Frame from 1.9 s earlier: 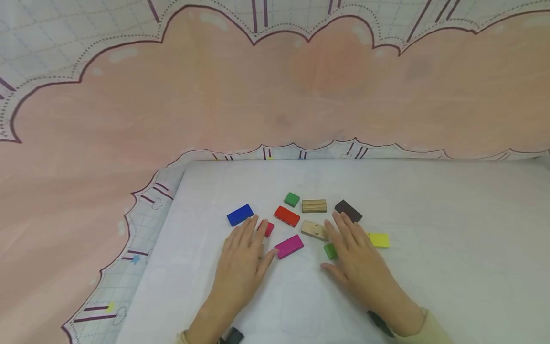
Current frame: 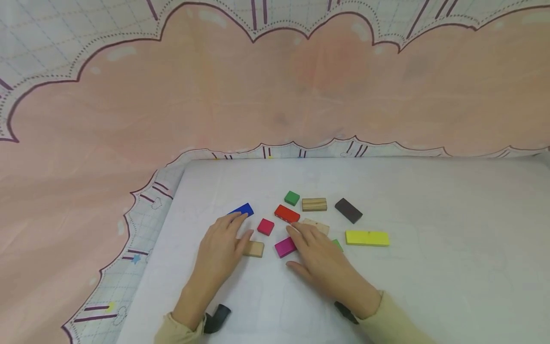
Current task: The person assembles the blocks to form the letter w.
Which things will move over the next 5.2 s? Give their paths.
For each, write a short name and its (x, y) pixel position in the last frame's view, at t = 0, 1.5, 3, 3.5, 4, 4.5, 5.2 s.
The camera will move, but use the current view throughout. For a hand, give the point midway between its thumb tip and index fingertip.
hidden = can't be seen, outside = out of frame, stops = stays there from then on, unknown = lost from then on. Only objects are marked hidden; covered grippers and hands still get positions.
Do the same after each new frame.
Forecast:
left hand: (243, 225) (237, 211) stops
right hand: (281, 247) (249, 252) (244, 252) stops

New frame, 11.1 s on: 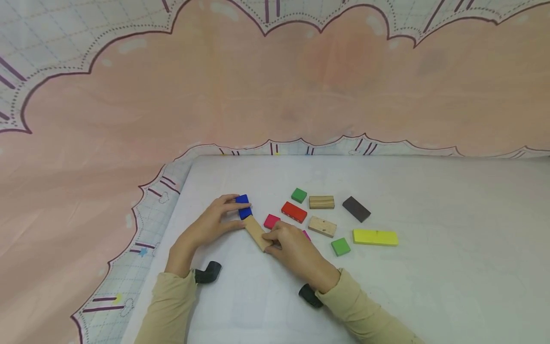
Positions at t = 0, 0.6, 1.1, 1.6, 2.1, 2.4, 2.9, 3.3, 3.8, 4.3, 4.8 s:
right hand: (258, 244) (256, 244) (254, 242) (253, 241) (252, 240) (251, 240) (250, 240) (249, 239) (248, 239) (248, 239) (253, 236)

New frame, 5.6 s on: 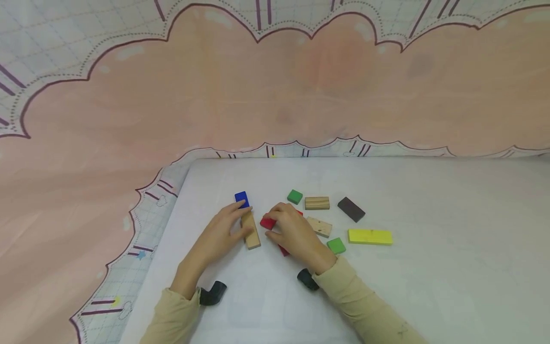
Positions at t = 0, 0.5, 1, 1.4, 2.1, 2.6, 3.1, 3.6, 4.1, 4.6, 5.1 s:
small pink-red square block: (267, 223) (267, 223) (267, 222) (267, 224) (268, 239) (267, 247) (266, 251) (263, 253) stops
right hand: (259, 227) (261, 226) (260, 225) (261, 228) (262, 242) (261, 249) (260, 252) stops

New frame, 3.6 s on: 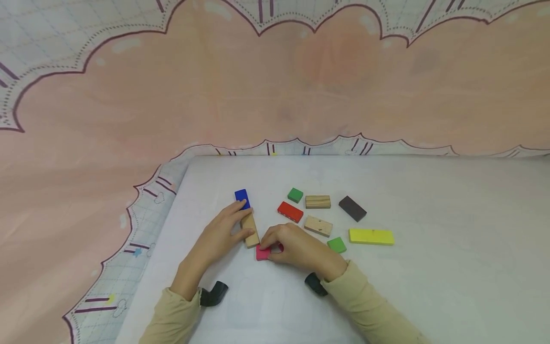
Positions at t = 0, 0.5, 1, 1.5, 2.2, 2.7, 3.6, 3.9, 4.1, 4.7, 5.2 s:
magenta rectangular block: (282, 247) (282, 247) (282, 247) (282, 247) (282, 247) (288, 246) (288, 247) (287, 247) (287, 246) (281, 238) (280, 234)
right hand: (257, 254) (256, 254) (256, 255) (256, 253) (270, 247) (278, 247) (280, 249) (279, 249) (279, 247) (275, 241) (273, 237)

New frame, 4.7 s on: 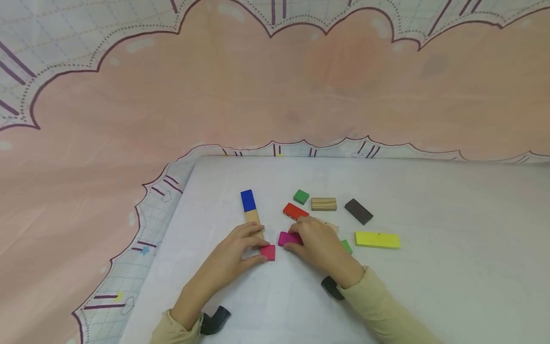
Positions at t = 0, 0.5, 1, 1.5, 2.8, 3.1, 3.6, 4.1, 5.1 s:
magenta rectangular block: (290, 239) (289, 235) (288, 237) (286, 235) (282, 232) stops
right hand: (281, 242) (279, 238) (280, 237) (276, 232) (273, 227) (272, 226) (272, 228) (272, 228) (275, 222)

